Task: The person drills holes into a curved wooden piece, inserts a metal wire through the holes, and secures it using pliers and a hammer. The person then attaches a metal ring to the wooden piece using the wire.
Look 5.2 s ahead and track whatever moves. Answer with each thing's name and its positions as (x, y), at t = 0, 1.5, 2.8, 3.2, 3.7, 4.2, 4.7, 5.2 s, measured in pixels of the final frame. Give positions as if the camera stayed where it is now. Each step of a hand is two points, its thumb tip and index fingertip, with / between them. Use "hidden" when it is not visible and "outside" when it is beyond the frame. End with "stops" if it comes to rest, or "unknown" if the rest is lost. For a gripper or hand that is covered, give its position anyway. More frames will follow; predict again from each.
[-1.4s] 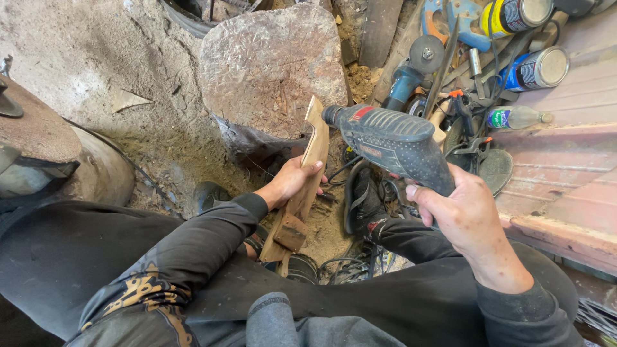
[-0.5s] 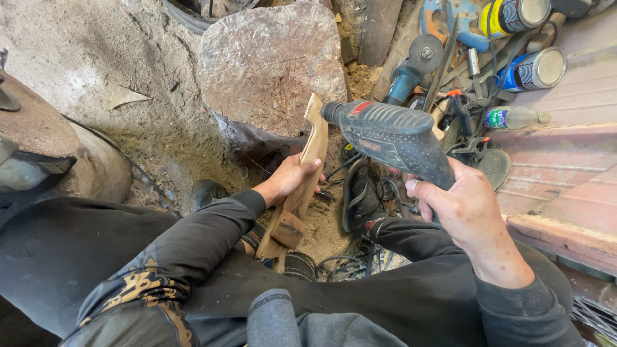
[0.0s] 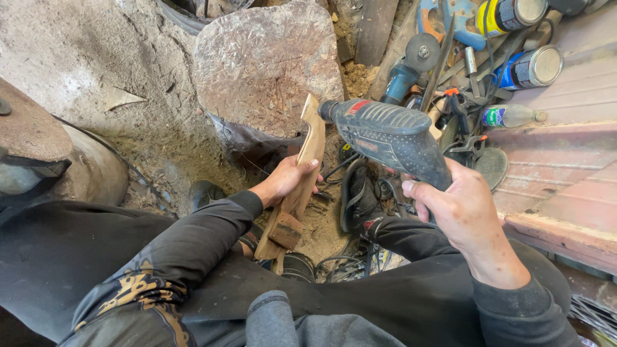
curved wooden piece: (298, 185) (297, 186) (299, 186) (297, 184) (294, 186) (299, 188) (303, 187) (297, 157)
grey electric drill: (388, 135) (388, 129) (381, 127) (378, 128) (380, 134) (377, 134) (434, 144) (384, 96)
left hand: (316, 161)/(318, 165) (317, 162)/(318, 164) (318, 162)/(320, 163) (316, 159)/(318, 161) (314, 162)/(316, 165) (315, 163)/(318, 165) (319, 159)/(322, 163) (312, 141)/(321, 139)
right hand: (410, 186)/(406, 179) (409, 177)/(405, 170) (398, 173)/(395, 170) (395, 178)/(389, 168) (398, 183)/(389, 173) (391, 182)/(383, 173) (453, 198)/(448, 190) (395, 133)/(383, 136)

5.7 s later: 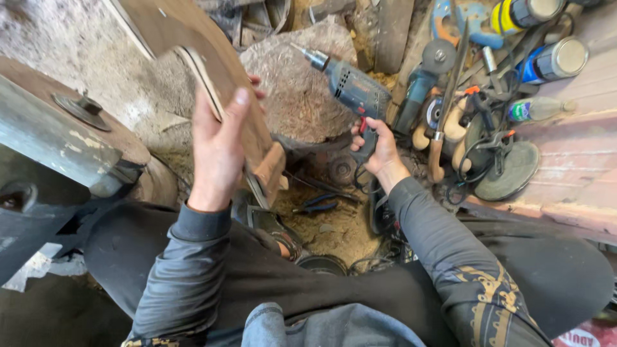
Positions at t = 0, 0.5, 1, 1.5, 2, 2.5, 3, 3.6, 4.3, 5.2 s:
curved wooden piece: (227, 92) (204, 110) (223, 134) (270, 161) (275, 167) (276, 165) (269, 143) (273, 211) (312, 214) (367, 161)
grey electric drill: (359, 93) (348, 99) (348, 104) (348, 104) (348, 104) (348, 104) (348, 104) (507, 137) (456, 294) hidden
left hand: (243, 95)/(240, 75) (198, 97)/(207, 71) (202, 119)/(248, 110) (272, 147)/(303, 135) (275, 151)/(307, 137) (276, 149)/(307, 135) (269, 127)/(285, 121) (266, 189)/(275, 161) (328, 182)/(326, 151) (378, 110)/(358, 79)
right hand: (367, 113)/(356, 118) (369, 123)/(361, 132) (342, 169)/(347, 159) (321, 190)/(330, 188) (349, 221)/(354, 216) (338, 225)/(344, 220) (369, 142)/(393, 139) (542, 192)/(547, 190) (459, 319)/(453, 319) (591, 257)/(584, 246)

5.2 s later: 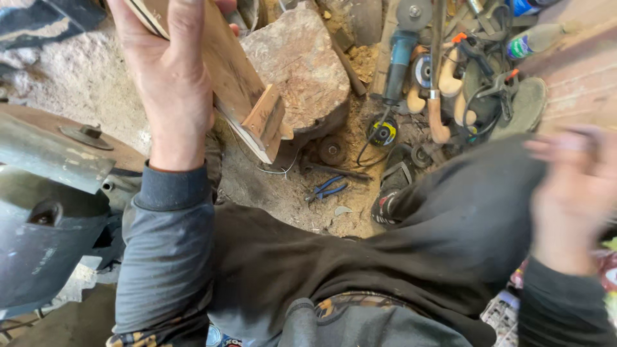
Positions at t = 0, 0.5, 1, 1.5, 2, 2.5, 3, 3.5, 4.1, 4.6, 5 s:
curved wooden piece: (224, 67) (132, 31) (205, 49) (288, 48) (377, 53) (373, 71) (384, 37) (391, 69) (381, 96) (376, 101) (374, 103)
thin metal wire: (280, 172) (273, 165) (266, 158) outside (443, 2) outside outside outside outside outside outside
left hand: outside outside outside outside outside (400, 6)/outside outside (438, 7)/(449, 5) (440, 29)/(439, 27) (437, 32)/(431, 33) (434, 37)/(429, 30)
right hand: (558, 146)/(549, 137) (284, 139)/(285, 140) (278, 127)/(274, 119) outside outside outside outside outside outside outside outside

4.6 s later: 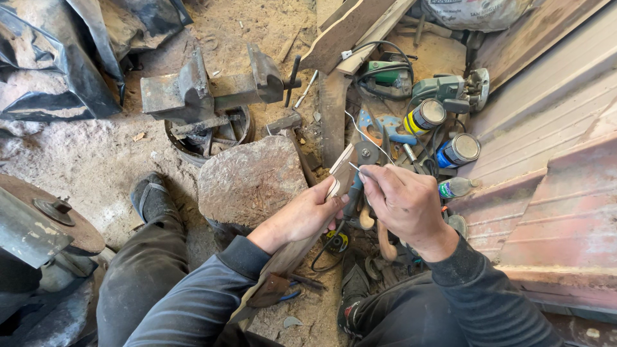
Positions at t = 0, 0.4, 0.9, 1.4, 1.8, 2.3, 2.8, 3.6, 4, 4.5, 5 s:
curved wooden piece: (297, 243) (297, 244) (296, 248) (289, 246) (287, 236) (280, 244) (280, 241) (300, 229) (293, 248) (290, 251) (288, 256)
thin metal wire: (372, 141) (372, 143) (387, 138) (398, 121) (325, 248) (258, 211) (259, 203) (260, 190) (356, 102) (371, 118) (350, 116)
left hand: (347, 198)/(346, 196) (346, 201)/(346, 193) (343, 200)/(342, 186) (336, 202)/(338, 181) (330, 197)/(333, 161) (328, 192)/(325, 155) (323, 188)/(317, 148) (338, 180)/(333, 150) (336, 193)/(335, 172) (334, 199)/(333, 178) (336, 204)/(333, 183)
right hand: (363, 178)/(364, 167) (363, 182)/(364, 172) (365, 182)/(366, 171) (362, 186)/(356, 172) (354, 175)/(352, 174) (346, 170)/(343, 172) (339, 164)/(338, 163) (346, 185)/(348, 186) (346, 199)/(345, 189) stops

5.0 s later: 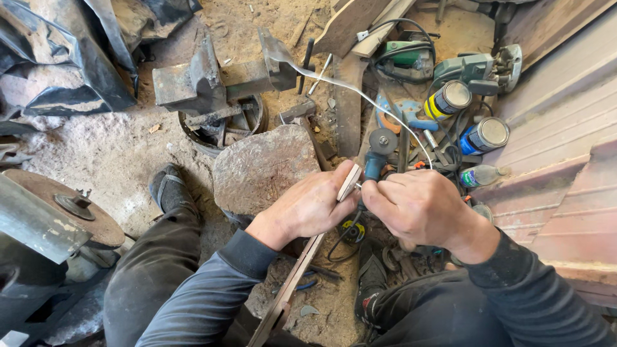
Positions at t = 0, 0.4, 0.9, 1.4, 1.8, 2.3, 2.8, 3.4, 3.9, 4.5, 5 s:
curved wooden piece: (308, 253) (312, 254) (311, 254) (309, 248) (309, 254) (315, 258) (316, 263) (328, 256) (335, 265) (330, 265) (327, 265)
thin metal wire: (374, 103) (358, 186) (357, 186) (262, 198) (306, 173) (371, 136) (344, 97) (271, 195) (365, 104) (364, 112) (361, 109)
left hand: (358, 199)/(354, 176) (355, 200)/(354, 176) (354, 200)/(348, 177) (360, 187)/(347, 161) (367, 193)/(354, 170) (364, 196)/(355, 176) (370, 199)/(362, 180) (371, 193)/(361, 184) (391, 212)/(376, 189) (388, 214)/(373, 187) (386, 208)/(368, 184)
right hand: (369, 197)/(366, 186) (366, 193)/(364, 188) (364, 191)/(362, 190) (376, 181)/(372, 180) (378, 188)/(374, 179) (377, 189)/(374, 176) (378, 198)/(373, 182) (415, 192)/(403, 197) (410, 201)/(426, 205) (405, 203)/(421, 204) (403, 200)/(419, 201)

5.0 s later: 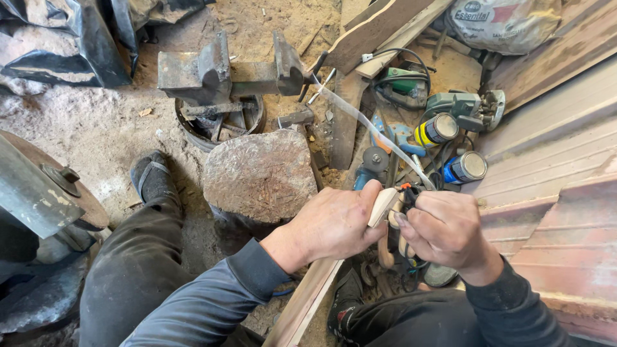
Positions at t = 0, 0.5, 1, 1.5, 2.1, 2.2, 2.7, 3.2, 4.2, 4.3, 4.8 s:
curved wooden piece: (322, 274) (319, 274) (317, 274) (317, 275) (310, 275) (305, 275) (255, 186) (228, 187) (283, 225) (285, 225) (279, 223)
thin metal wire: (373, 128) (376, 142) (370, 152) (358, 136) (264, 187) (273, 179) (272, 174) (270, 168) (343, 230) (345, 229) (354, 229)
blue-handled pliers: (284, 289) (284, 289) (284, 289) (284, 289) (284, 289) (284, 289) (284, 289) (251, 283) (348, 196) (356, 191) (356, 163)
left hand: (384, 225)/(370, 199) (382, 223)/(368, 198) (380, 224)/(364, 200) (380, 225)/(364, 201) (376, 224)/(361, 197) (370, 217)/(358, 190) (234, 120)/(251, 126) (237, 141)/(247, 135) (339, 210)/(337, 192) (342, 212)/(336, 194) (345, 203)/(337, 190)
right hand: (402, 219)/(416, 221) (401, 216)/(416, 221) (399, 215)/(412, 219) (393, 216)/(407, 221) (389, 212)/(388, 219) (389, 210)/(388, 213) (333, 262)/(339, 254) (261, 293)/(261, 285) (363, 236)/(355, 244) (366, 234)/(357, 243) (380, 222)/(384, 208)

